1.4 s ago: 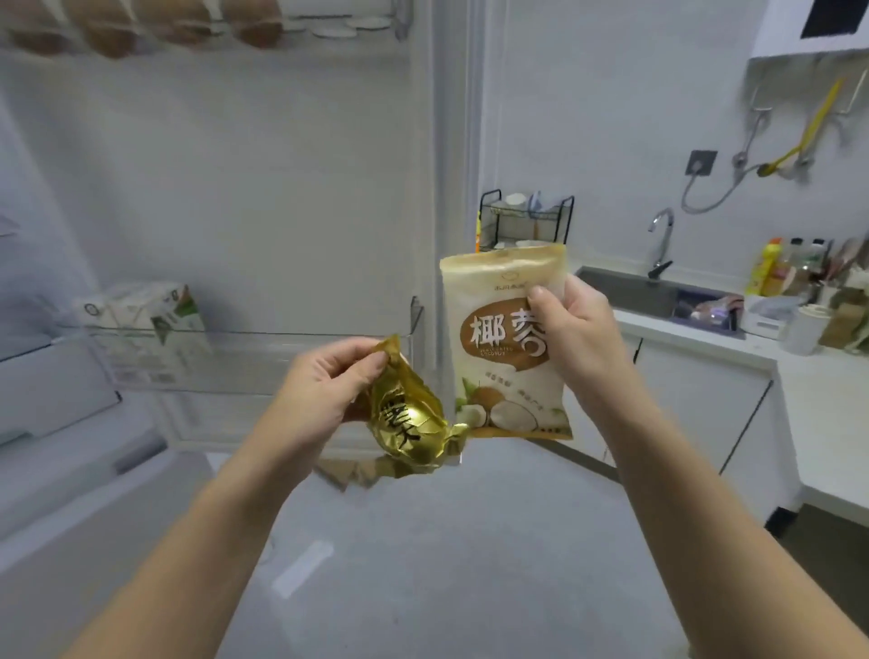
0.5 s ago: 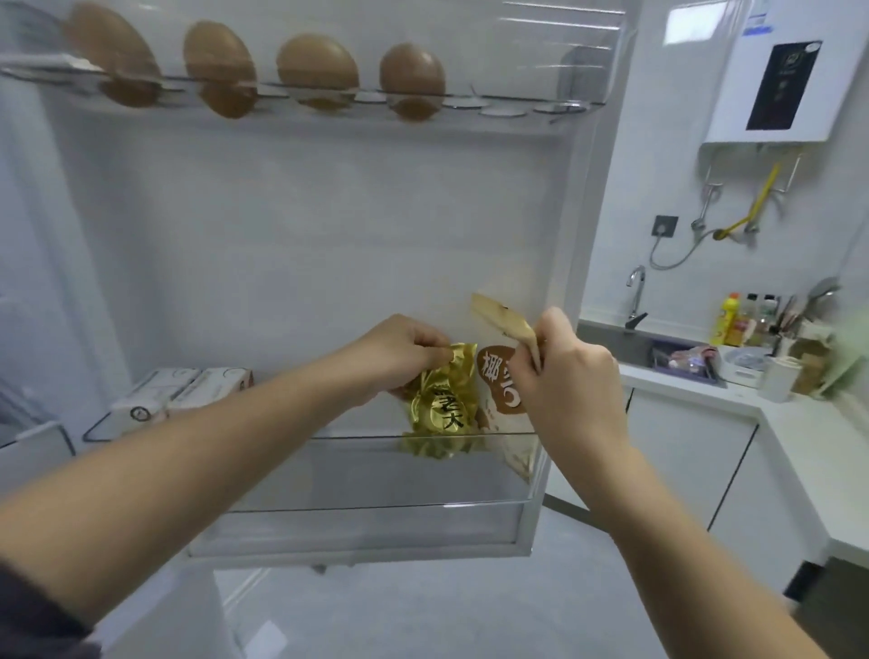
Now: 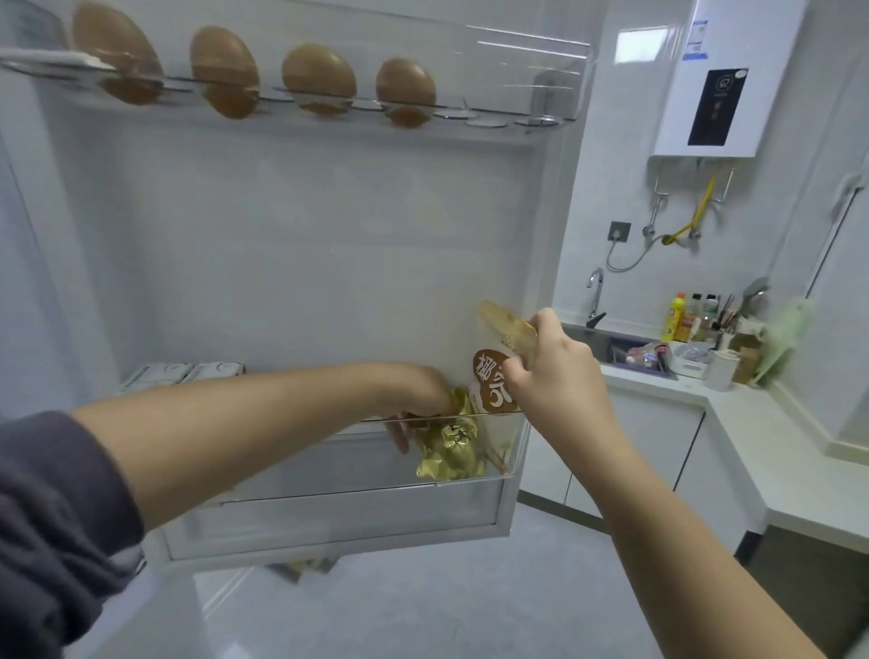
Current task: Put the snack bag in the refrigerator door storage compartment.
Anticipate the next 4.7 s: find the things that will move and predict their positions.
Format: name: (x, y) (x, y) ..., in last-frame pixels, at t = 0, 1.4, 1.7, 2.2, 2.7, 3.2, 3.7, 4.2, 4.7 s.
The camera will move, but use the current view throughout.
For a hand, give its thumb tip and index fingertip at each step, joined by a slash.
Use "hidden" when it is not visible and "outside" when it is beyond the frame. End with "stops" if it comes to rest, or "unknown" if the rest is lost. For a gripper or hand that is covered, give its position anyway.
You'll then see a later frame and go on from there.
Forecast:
cream shredded coconut bag: (500, 385) (517, 386) stops
left hand: (457, 417)/(443, 424) (547, 424)/(492, 348) (738, 569)/(676, 452) outside unknown
right hand: (520, 353)/(528, 340) (593, 428)/(620, 379) (806, 563)/(843, 501) outside unknown

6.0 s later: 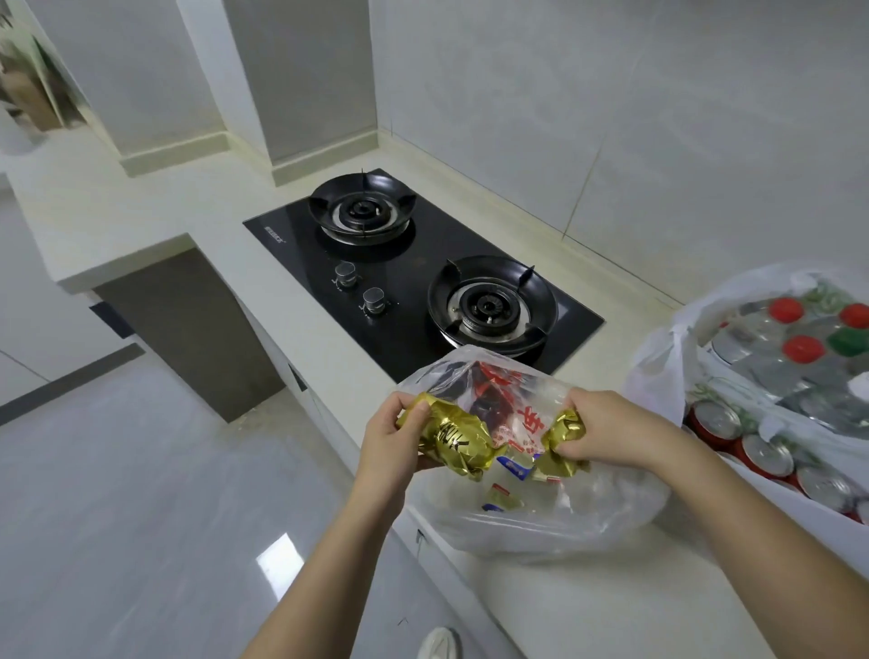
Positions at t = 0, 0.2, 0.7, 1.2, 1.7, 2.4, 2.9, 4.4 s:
gold foil snack packet: (452, 436) (462, 440) (421, 432) (117, 534) outside hidden hidden hidden
gold foil snack packet: (562, 443) (577, 453) (515, 418) (221, 446) outside hidden hidden hidden
left hand: (425, 399)/(432, 413) (437, 402)/(442, 416) (398, 400)/(404, 417) (125, 490)/(154, 497) outside unknown
right hand: (555, 450)/(567, 428) (565, 440)/(586, 433) (501, 418)/(512, 399) (236, 423)/(222, 440) outside unknown

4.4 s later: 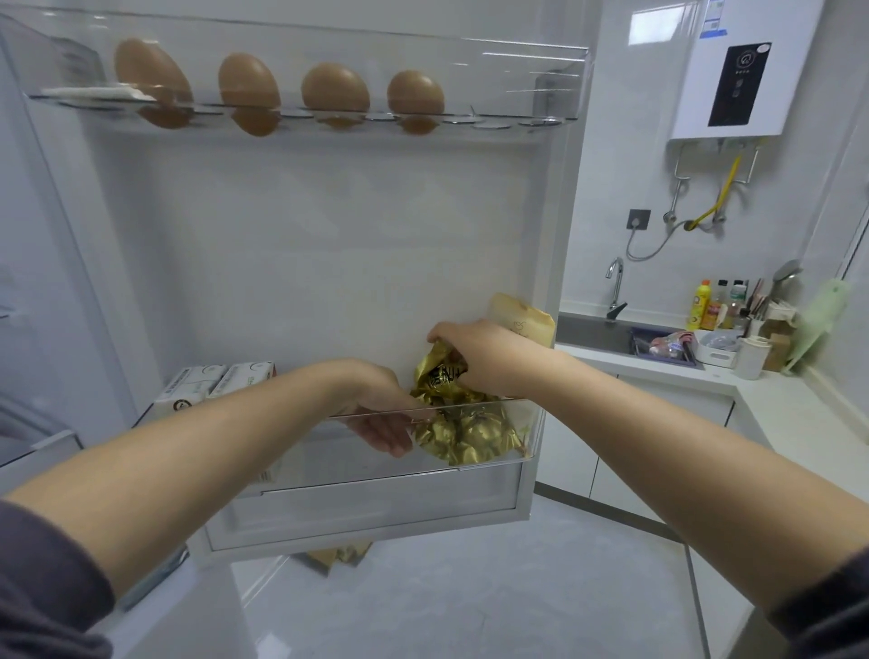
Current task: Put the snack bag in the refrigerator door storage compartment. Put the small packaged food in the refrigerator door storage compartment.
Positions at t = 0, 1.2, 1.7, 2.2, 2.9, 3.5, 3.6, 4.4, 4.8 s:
left hand: (434, 412)/(413, 433) outside outside unknown
right hand: (467, 368)/(431, 334) outside outside unknown

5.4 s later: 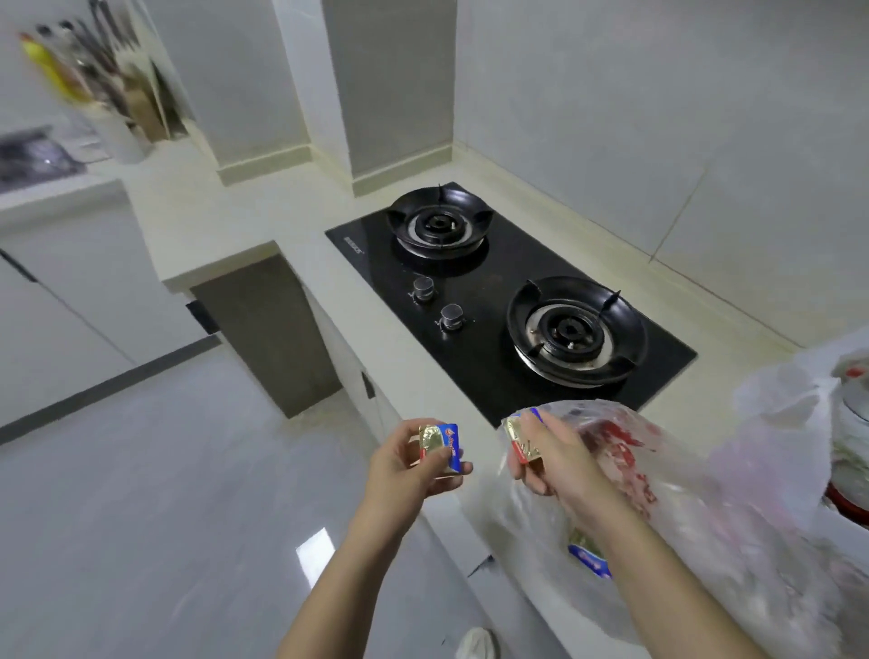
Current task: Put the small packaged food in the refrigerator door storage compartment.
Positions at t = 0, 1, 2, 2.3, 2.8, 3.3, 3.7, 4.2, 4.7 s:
small blue and gold butter pack: (440, 448) outside hidden hidden hidden hidden hidden hidden hidden
small blue and gold butter pack: (524, 435) outside hidden hidden hidden hidden hidden hidden hidden
left hand: (443, 452)/(448, 434) outside unknown
right hand: (520, 416)/(506, 437) outside unknown

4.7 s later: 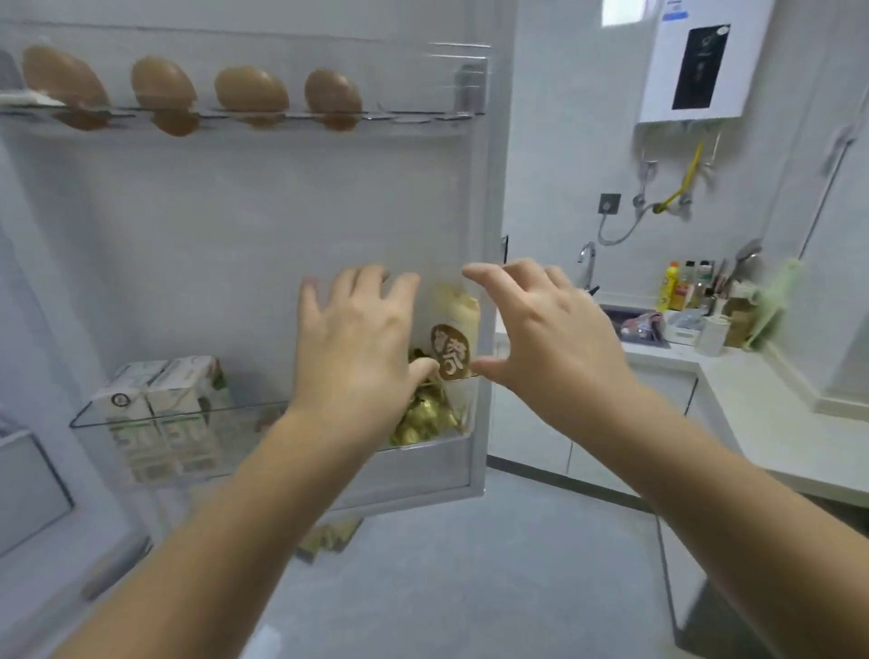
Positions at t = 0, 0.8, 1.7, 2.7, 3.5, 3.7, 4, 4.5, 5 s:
left hand: (444, 349)/(417, 268) outside unknown
right hand: (463, 362)/(462, 264) outside unknown

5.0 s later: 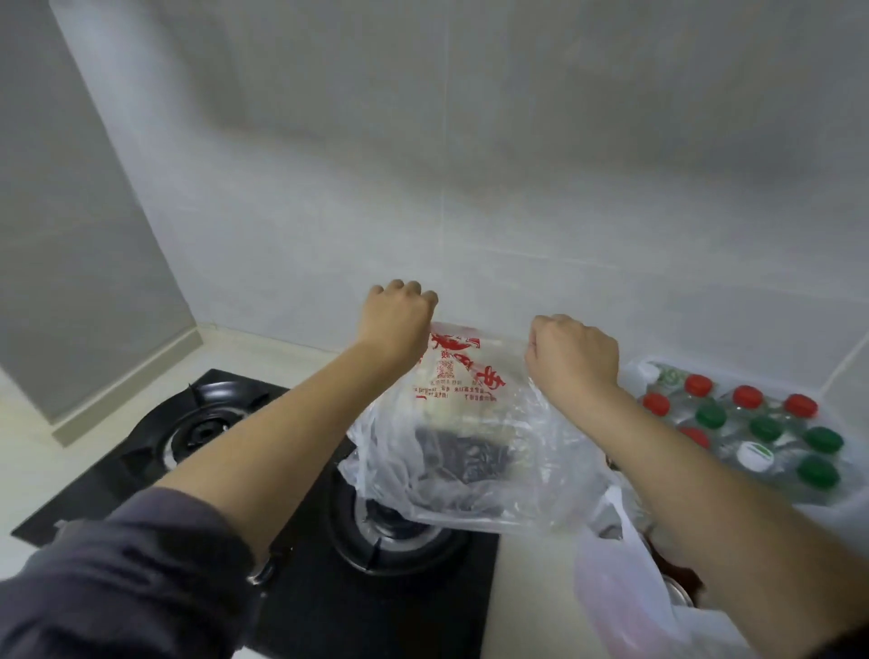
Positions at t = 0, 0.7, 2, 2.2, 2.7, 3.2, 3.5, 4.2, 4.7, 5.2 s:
clear plastic bag with red print: (468, 432) (472, 426) (463, 526) hidden hidden hidden hidden hidden hidden hidden
left hand: (407, 313)/(416, 309) (438, 393)/(444, 368) outside unknown
right hand: (549, 340)/(542, 341) (511, 390)/(518, 386) outside unknown

